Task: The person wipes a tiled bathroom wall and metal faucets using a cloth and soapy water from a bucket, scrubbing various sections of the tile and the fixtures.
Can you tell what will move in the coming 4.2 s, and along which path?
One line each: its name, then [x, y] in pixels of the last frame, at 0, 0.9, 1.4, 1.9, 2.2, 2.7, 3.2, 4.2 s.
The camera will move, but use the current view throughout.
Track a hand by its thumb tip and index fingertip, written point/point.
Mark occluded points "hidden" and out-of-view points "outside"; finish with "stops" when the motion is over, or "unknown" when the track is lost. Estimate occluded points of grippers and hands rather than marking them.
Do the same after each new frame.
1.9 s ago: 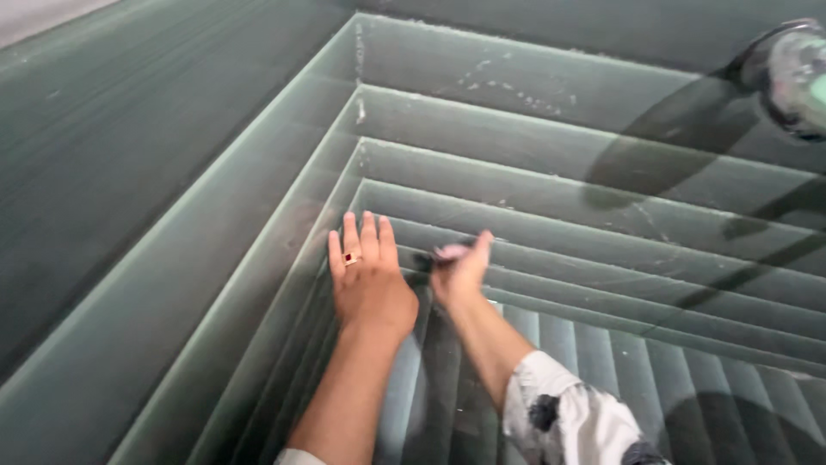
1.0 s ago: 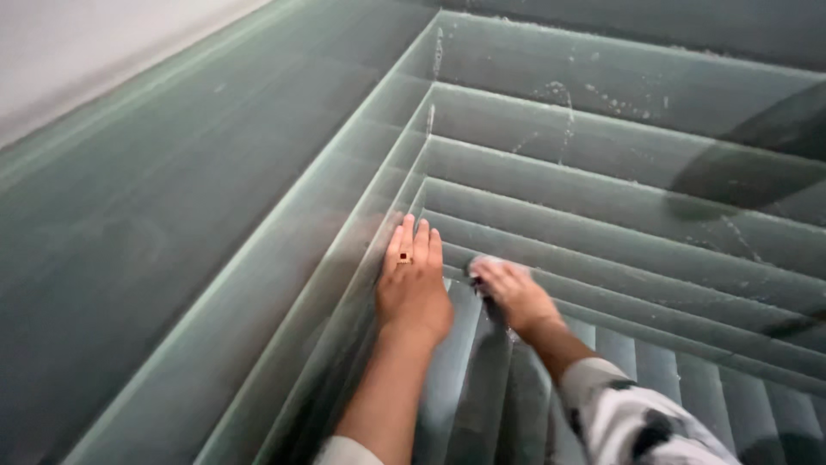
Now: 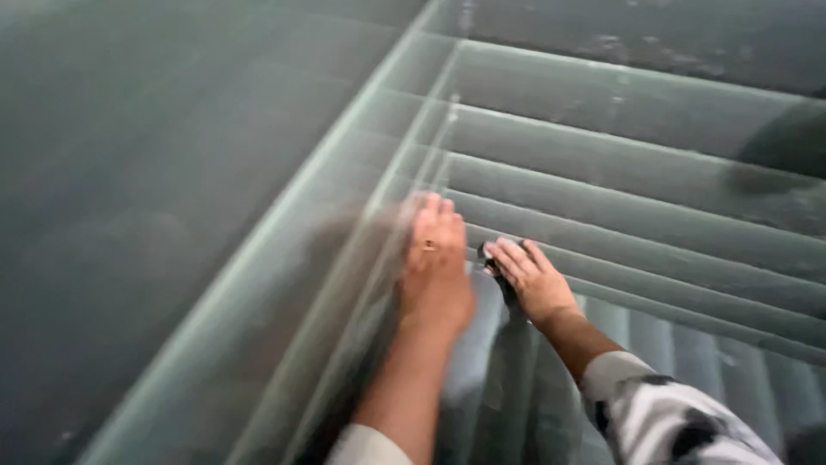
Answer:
pale pink cloth: [492, 258] [645, 246] [647, 256] [641, 252] [633, 258] [641, 251] [663, 230] [696, 209]
left hand: [456, 259]/[453, 211] [595, 245]/[557, 215] [648, 237]/[639, 239] [617, 232]/[611, 228] [629, 236]/[619, 248] [617, 239]/[595, 240] [614, 228]/[605, 219] [674, 190]/[675, 196]
right hand: [516, 286]/[492, 258] [680, 234]/[684, 223] [672, 250]/[650, 200] [675, 229]/[668, 231] [653, 225]/[663, 237] [684, 202]/[675, 226] [676, 245]/[669, 231] [725, 210]/[707, 183]

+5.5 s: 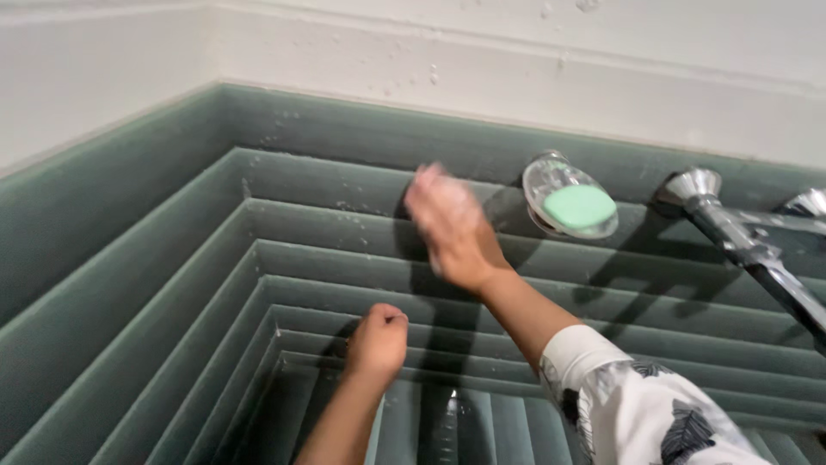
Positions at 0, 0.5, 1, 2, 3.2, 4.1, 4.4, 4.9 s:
pale pink cloth: [432, 200] [628, 331] [563, 337] [723, 394] [604, 281] [641, 283] [638, 353] [671, 326]
left hand: [400, 316]/[395, 317] [410, 334]/[407, 336] [521, 382]/[509, 378] outside [563, 297]/[563, 291] [559, 311]/[593, 264] [549, 319]/[586, 274] [542, 320]/[572, 288]
right hand: [434, 226]/[421, 186] [613, 317]/[636, 322] [581, 309]/[571, 321] [732, 382]/[729, 367] [603, 298]/[619, 273] [647, 289]/[662, 278] [642, 347]/[665, 342] [679, 328]/[698, 316]

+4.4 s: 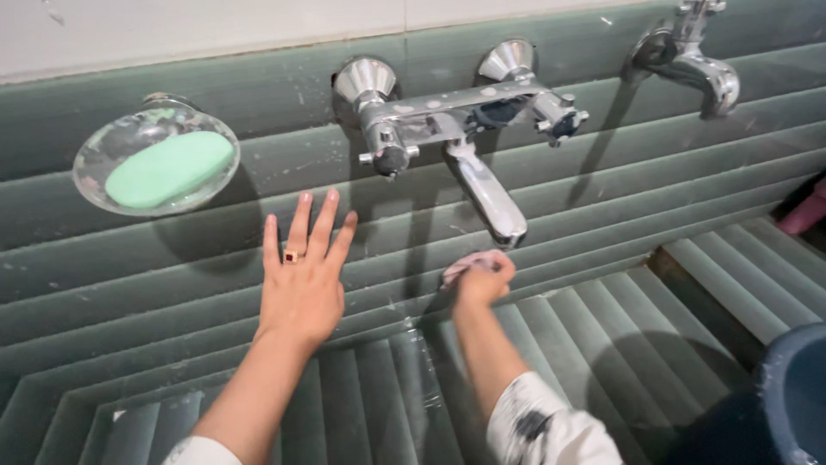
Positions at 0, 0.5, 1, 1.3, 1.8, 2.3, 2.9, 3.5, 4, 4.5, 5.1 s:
pale pink cloth: [467, 266] [480, 230] [379, 263] [446, 295] [416, 220] [451, 195] [525, 142] [439, 69] [509, 160] [558, 69] [514, 102]
left hand: [331, 281]/[351, 213] [325, 285]/[346, 234] [334, 287]/[357, 244] [331, 289]/[360, 247] [353, 275]/[365, 226] [337, 260]/[343, 195] [341, 268]/[345, 195] [346, 271]/[359, 198] [347, 271]/[361, 197] [352, 276]/[360, 207] [452, 152]/[450, 137]
right hand: [470, 258]/[489, 245] [488, 229]/[500, 211] [377, 273]/[389, 256] [457, 278]/[463, 276] [423, 230]/[434, 211] [478, 192]/[492, 175] [507, 159]/[534, 137] [382, 127]/[394, 68] [479, 167]/[483, 161] [568, 69]/[591, 35] [516, 131]/[532, 89]

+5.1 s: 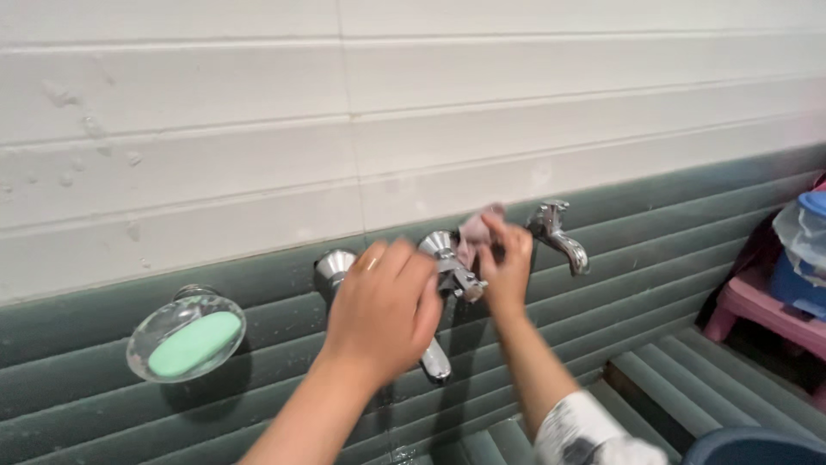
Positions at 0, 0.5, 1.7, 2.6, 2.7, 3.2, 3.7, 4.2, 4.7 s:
pale pink cloth: [478, 231] hidden [545, 296] [500, 285] [540, 321] [485, 307] [513, 381] [553, 273] [522, 387]
left hand: [426, 292]/[424, 282] [490, 283]/[475, 278] [493, 282]/[481, 283] [483, 294]/[495, 237] [482, 293]/[493, 237] [485, 287]/[499, 243] [526, 355]/[534, 342] [522, 339]/[537, 317] [515, 341]/[533, 309]
right hand: [483, 252]/[489, 222] [451, 285]/[475, 274] [534, 289]/[545, 283] [480, 293]/[502, 273] [511, 301]/[530, 295] [467, 312]/[488, 295] [511, 361]/[507, 355] [545, 293]/[568, 280] [506, 392]/[527, 387]

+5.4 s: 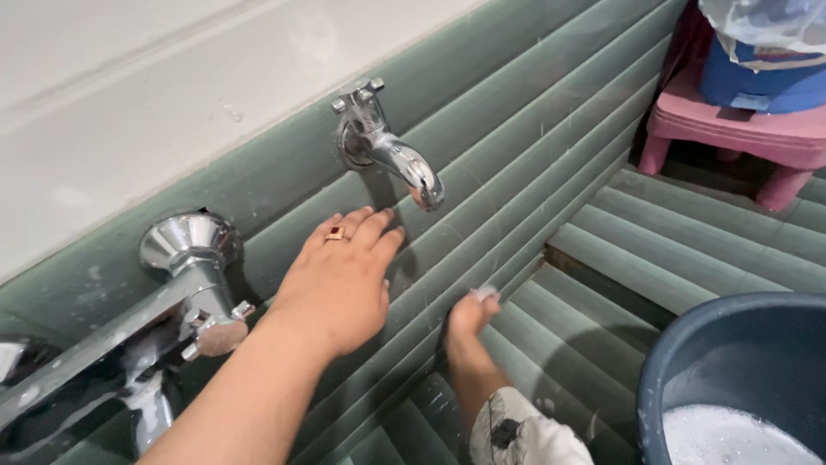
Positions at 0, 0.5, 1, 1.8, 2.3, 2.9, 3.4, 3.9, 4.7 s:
pale pink cloth: [485, 296] [459, 142] [469, 113] outside outside outside outside hidden outside
left hand: [380, 285]/[399, 229] [378, 288]/[398, 210] [340, 288]/[329, 194] outside outside unknown
right hand: [472, 287]/[482, 286] [442, 166]/[461, 137] [458, 116]/[473, 103] outside outside outside outside unknown

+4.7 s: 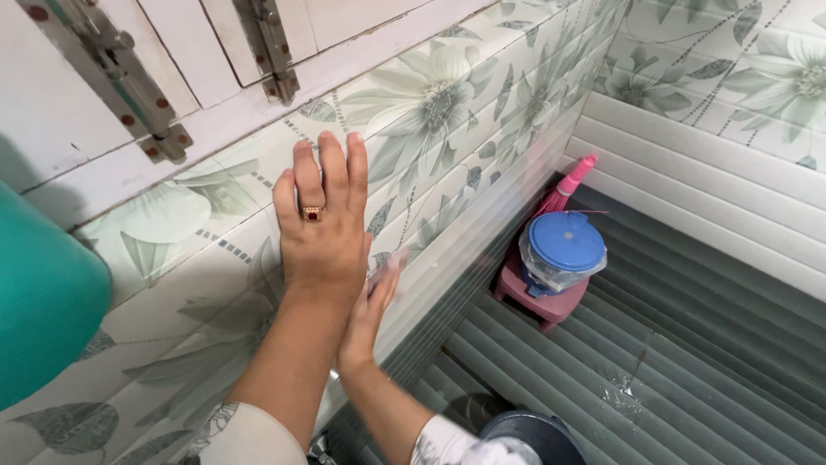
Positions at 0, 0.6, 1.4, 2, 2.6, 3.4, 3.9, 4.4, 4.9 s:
pale pink cloth: [386, 270] [441, 234] [421, 237] [454, 212] [393, 344] [427, 334] [448, 293] [421, 313] [450, 316]
left hand: [355, 220]/[347, 140] [399, 214]/[376, 137] [400, 241]/[367, 194] [367, 344]/[386, 298] [382, 350]/[395, 316] [389, 343]/[402, 320] [393, 338]/[401, 315] [392, 338]/[404, 312] [397, 324]/[401, 301]
right hand: [365, 282]/[392, 266] [427, 249]/[449, 221] [436, 247]/[419, 239] [426, 246]/[440, 216] [408, 323]/[399, 330] [420, 330]/[422, 316] [441, 299]/[458, 281] [413, 318]/[427, 306] [454, 298]/[466, 290]

